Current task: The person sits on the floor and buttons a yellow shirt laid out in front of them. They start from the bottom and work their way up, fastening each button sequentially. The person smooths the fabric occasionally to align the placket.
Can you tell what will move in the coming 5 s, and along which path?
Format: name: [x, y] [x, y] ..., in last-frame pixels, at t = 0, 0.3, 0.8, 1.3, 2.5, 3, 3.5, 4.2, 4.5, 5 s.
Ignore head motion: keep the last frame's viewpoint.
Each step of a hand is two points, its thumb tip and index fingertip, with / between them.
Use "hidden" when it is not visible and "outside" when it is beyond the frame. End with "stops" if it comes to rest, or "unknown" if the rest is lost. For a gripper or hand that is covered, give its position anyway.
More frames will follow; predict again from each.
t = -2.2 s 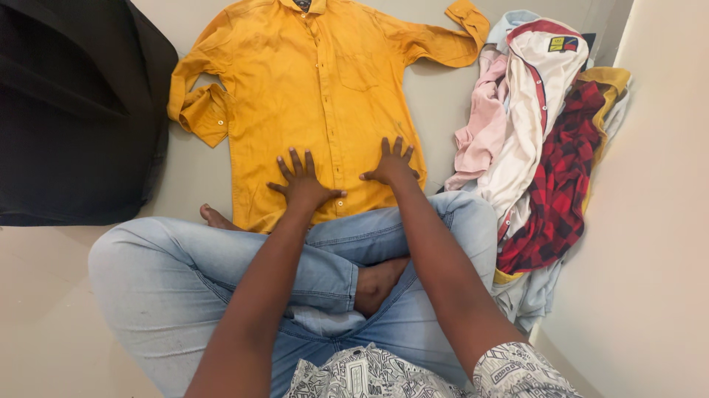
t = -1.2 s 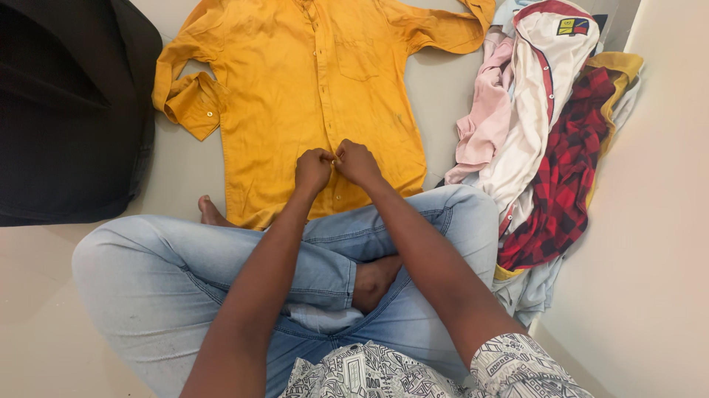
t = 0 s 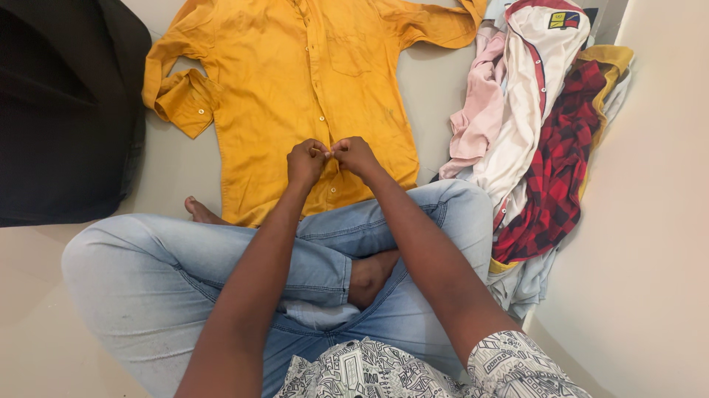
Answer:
right hand: [333, 153]/[331, 154] [332, 154]/[330, 153] [341, 156]/[339, 153] [338, 149]/[339, 143] [335, 148]/[340, 142] [335, 150]/[339, 144] [337, 149]/[337, 142] [332, 150]/[336, 145] stops

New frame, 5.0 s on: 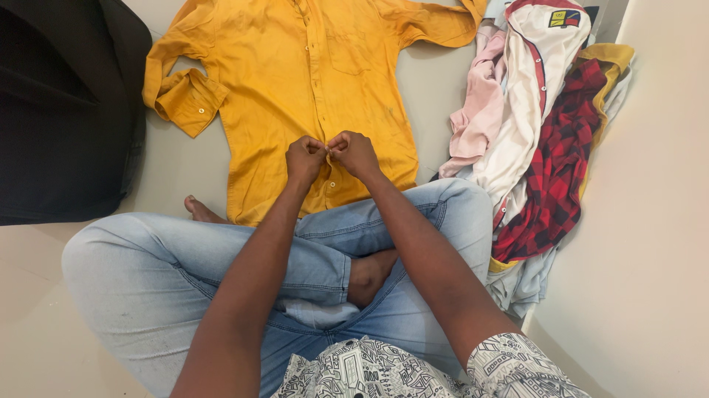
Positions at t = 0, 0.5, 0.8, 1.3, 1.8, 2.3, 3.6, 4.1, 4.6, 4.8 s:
yellow button-up shirt: [314, 85] [314, 85] [314, 85] [313, 87] [315, 94] [318, 113] stops
left hand: [326, 147]/[322, 149] [325, 150]/[322, 148] [325, 151]/[323, 147] [324, 152]/[323, 147] [337, 172]/[289, 133] [336, 182]/[291, 141] [320, 150]/[319, 141] [322, 149]/[328, 145] [329, 153]/[326, 152] [324, 148]/[325, 149]
right hand: [330, 152]/[332, 147] [332, 153]/[331, 147] [334, 154]/[333, 150] [332, 155]/[335, 150] [356, 162]/[378, 119] [350, 155]/[368, 121] [339, 151]/[341, 144] [336, 150]/[338, 145] [338, 147]/[340, 138] [346, 149]/[337, 143]

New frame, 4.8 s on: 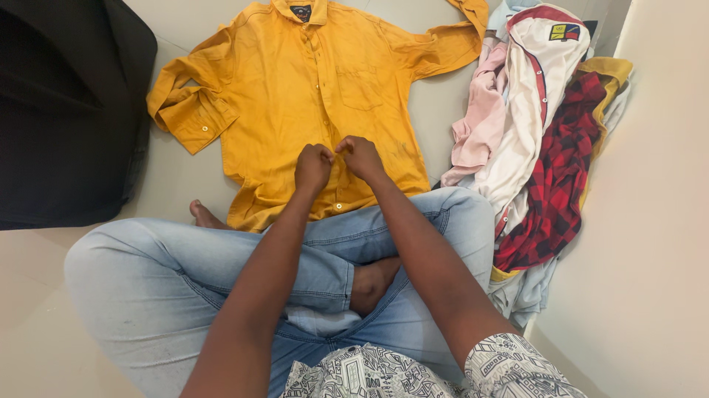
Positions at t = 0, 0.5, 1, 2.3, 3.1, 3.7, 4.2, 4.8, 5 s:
right hand: [349, 157]/[341, 151] [336, 155]/[336, 158] [335, 154]/[335, 156] [339, 150]/[345, 143] [338, 150]/[344, 142] [340, 150]/[341, 141] [336, 151]/[343, 143] [333, 156]/[340, 151] [336, 158]/[338, 152]

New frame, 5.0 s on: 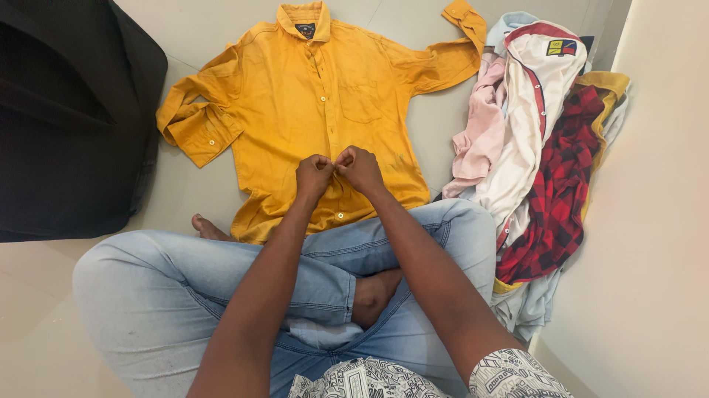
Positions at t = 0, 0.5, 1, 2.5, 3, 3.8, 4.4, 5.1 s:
yellow button-up shirt: [327, 132] [328, 131] [328, 132] [332, 157] stops
left hand: [332, 163]/[330, 165] [333, 163]/[328, 162] [331, 165]/[328, 162] [346, 198]/[300, 158] [346, 198]/[300, 153] [326, 167]/[329, 159] [327, 165]/[331, 162] [333, 167]/[331, 167]
right hand: [339, 168]/[341, 163] [338, 168]/[338, 163] [336, 169]/[341, 166] [352, 179]/[379, 137] [354, 174]/[375, 139] [346, 165]/[348, 162] [342, 168]/[346, 156] [346, 163]/[342, 165]

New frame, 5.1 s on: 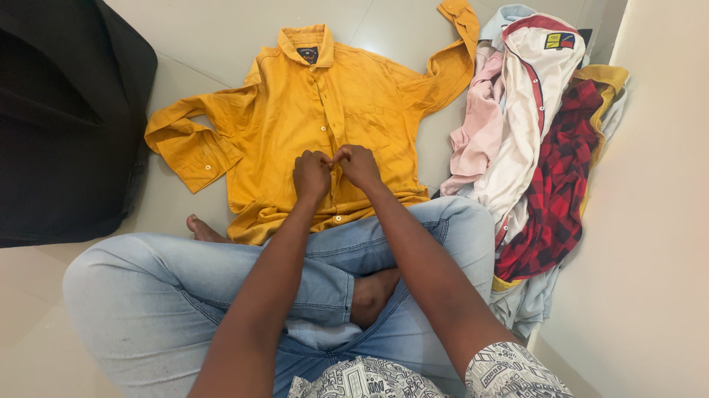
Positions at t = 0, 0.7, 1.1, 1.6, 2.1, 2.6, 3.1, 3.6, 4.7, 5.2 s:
right hand: [342, 160]/[337, 161] [331, 162]/[333, 160] [345, 160]/[347, 152] [345, 162]/[349, 156] [339, 155]/[345, 148] [337, 156]/[343, 149] [337, 154]/[344, 145] [335, 155]/[342, 148] [334, 160]/[340, 151] [334, 161]/[335, 157]

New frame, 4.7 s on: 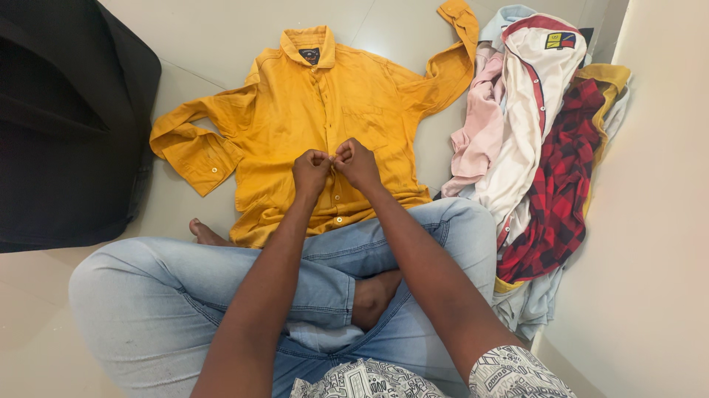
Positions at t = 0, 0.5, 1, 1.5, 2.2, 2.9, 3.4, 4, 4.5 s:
yellow button-up shirt: [328, 151] [328, 151] [329, 151] [329, 159] [331, 179] [329, 186] [328, 186] [327, 181] [328, 179]
left hand: [331, 157]/[327, 158] [330, 159]/[326, 158] [328, 160]/[325, 158] [335, 176]/[286, 141] [344, 191]/[297, 149] [323, 166]/[320, 163] [326, 170]/[324, 168] [324, 163]/[321, 160] [326, 159]/[314, 155]
right hand: [335, 162]/[341, 153] [334, 164]/[336, 159] [334, 163]/[338, 159] [349, 171]/[379, 128] [346, 174]/[369, 136] [328, 173]/[335, 162] [334, 166]/[336, 156] [341, 161]/[336, 160] [331, 156]/[328, 155]

